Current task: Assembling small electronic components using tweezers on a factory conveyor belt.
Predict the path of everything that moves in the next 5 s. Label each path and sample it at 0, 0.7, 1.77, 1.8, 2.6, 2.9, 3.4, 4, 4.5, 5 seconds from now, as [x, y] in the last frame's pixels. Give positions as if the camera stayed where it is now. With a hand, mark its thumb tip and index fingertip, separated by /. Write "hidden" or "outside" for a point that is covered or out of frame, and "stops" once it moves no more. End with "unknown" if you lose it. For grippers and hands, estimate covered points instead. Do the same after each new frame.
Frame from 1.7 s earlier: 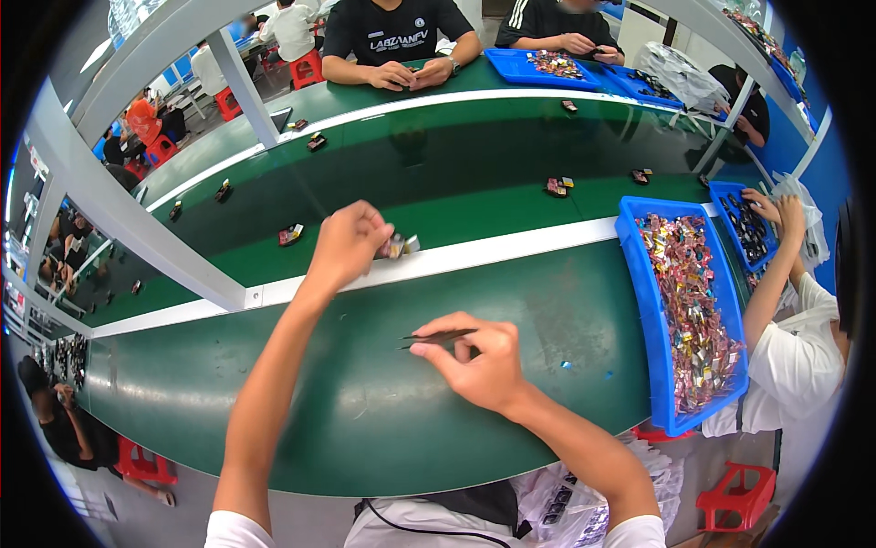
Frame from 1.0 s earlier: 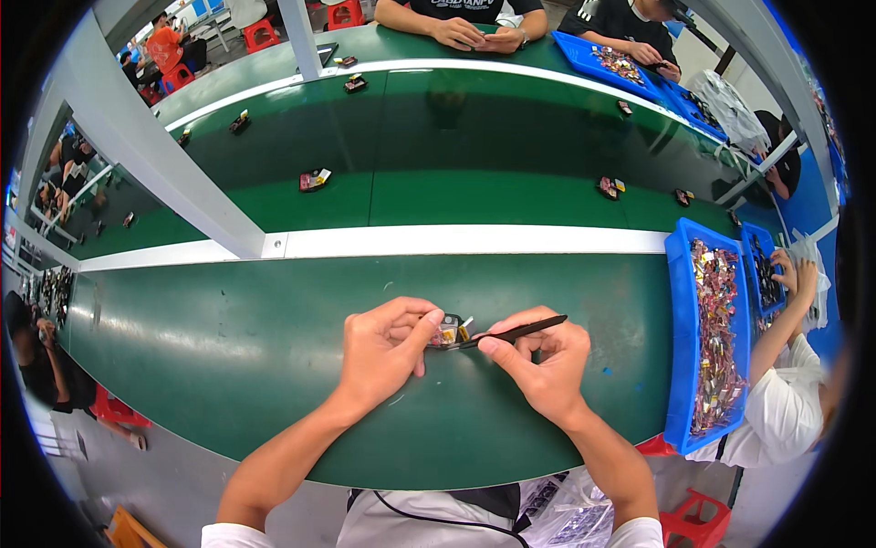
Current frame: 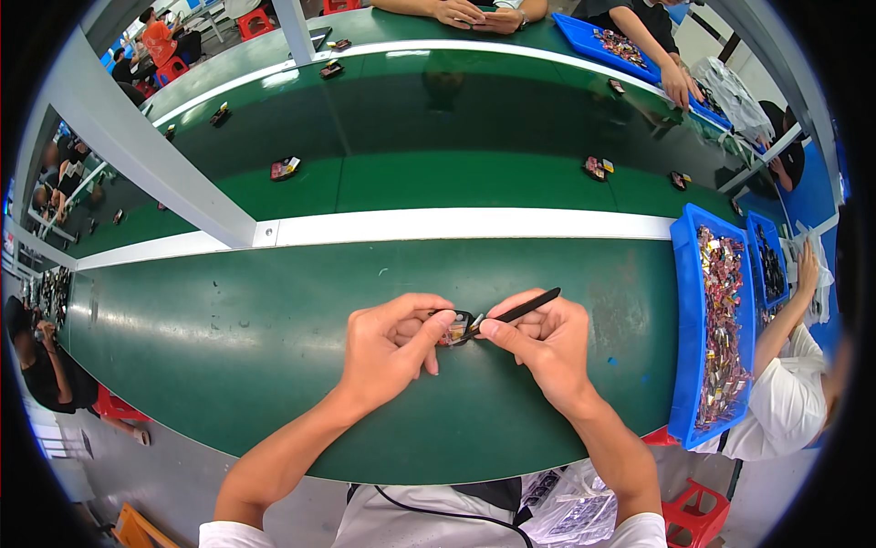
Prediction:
black tweezers: [515, 312] [521, 328] [517, 349] [517, 345] [513, 345] [506, 359] [503, 362] [493, 371] [508, 321] [498, 328]
small black electronic module with battery: [457, 327] [461, 323] [461, 321] [461, 321] [462, 318] [457, 321] [455, 320] [451, 323] [424, 215] [350, 154]
left hand: [445, 317]/[446, 306] [443, 312]/[456, 301] [442, 311]/[455, 296] [442, 311]/[455, 296] [442, 311]/[453, 296] [449, 319]/[456, 296] [447, 314]/[452, 300] [449, 314]/[448, 301] [413, 202]/[414, 197] [452, 137]/[443, 136]
right hand: [488, 322]/[491, 313] [491, 331]/[500, 323] [481, 346]/[486, 342] [482, 346]/[487, 340] [481, 342]/[487, 337] [474, 353]/[475, 350] [475, 350]/[476, 353] [474, 356]/[467, 356] [489, 320]/[498, 315] [481, 320]/[490, 318]

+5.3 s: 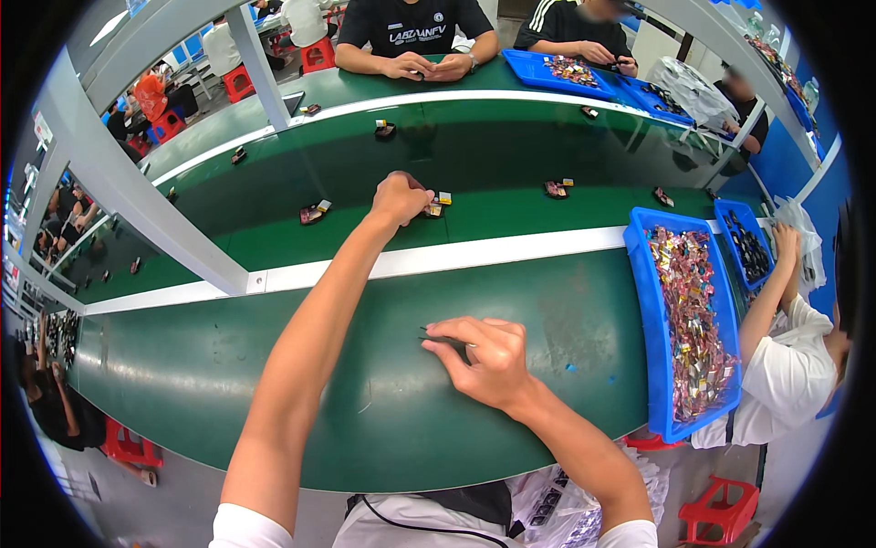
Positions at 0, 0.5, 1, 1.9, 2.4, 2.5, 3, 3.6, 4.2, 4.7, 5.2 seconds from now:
black tweezers: [446, 344] [461, 331] [466, 332] [468, 329] [469, 330] [469, 335] [468, 347] [469, 342] [464, 355] [458, 365] [448, 365]
small black electronic module with battery: [433, 205] [382, 303] [391, 328] [397, 327] [396, 325] [395, 326] [394, 327] [391, 323] [394, 325] [401, 328] [403, 333]
left hand: [428, 191]/[418, 196] [384, 297]/[383, 297] [404, 334]/[406, 328] [406, 335]/[408, 325] stops
right hand: [434, 339]/[440, 337] [440, 342]/[445, 329] [441, 342]/[448, 334] [445, 338]/[450, 330] [445, 340]/[450, 332] [445, 343]/[450, 336] [442, 350]/[448, 346] [443, 348]/[450, 344] [438, 356]/[440, 352] [440, 361]/[434, 361] [433, 361]/[431, 359]

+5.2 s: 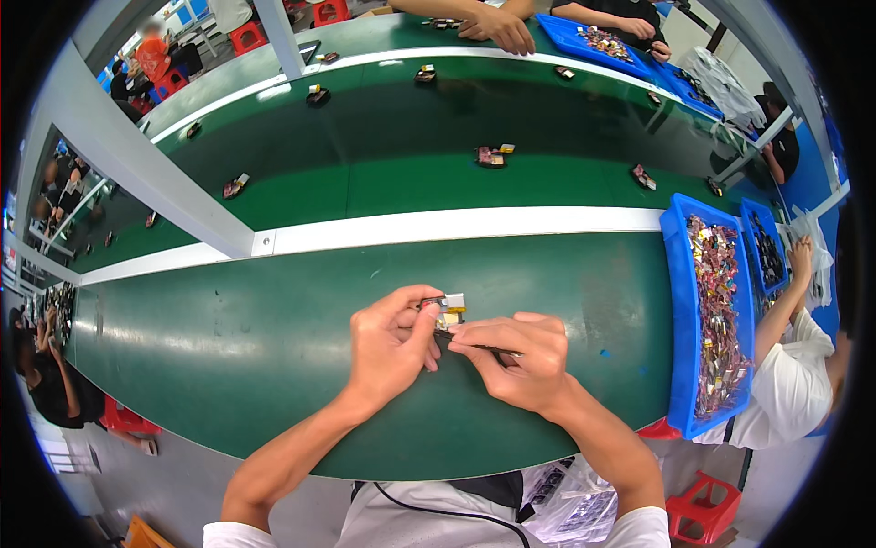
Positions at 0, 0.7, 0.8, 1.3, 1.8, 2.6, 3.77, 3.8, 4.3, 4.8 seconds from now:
black tweezers: [482, 347] [481, 330] [484, 330] [482, 330] [510, 307] [503, 311] [504, 306] [504, 306] [506, 304] [511, 301]
small black electronic module with battery: [446, 315] [333, 163] stops
small black electronic module with battery: [491, 156] [491, 156] [491, 156] [460, 156] [423, 296] [442, 312] [447, 316] stops
left hand: [437, 307]/[440, 295] [391, 140]/[397, 135] [441, 139]/[435, 145] [441, 146]/[433, 149] [403, 286]/[405, 276] [425, 309]/[427, 297] [431, 313]/[431, 302] [431, 313]/[431, 302] [430, 314]/[432, 301] [431, 308]/[441, 288]
right hand: [464, 341]/[464, 340] [464, 322]/[470, 322] [468, 324]/[474, 321] [462, 324]/[470, 320] [484, 314]/[493, 309] [478, 320]/[487, 308] [477, 317]/[486, 307] [477, 317]/[486, 306] [479, 316]/[487, 308] [487, 312]/[490, 302]

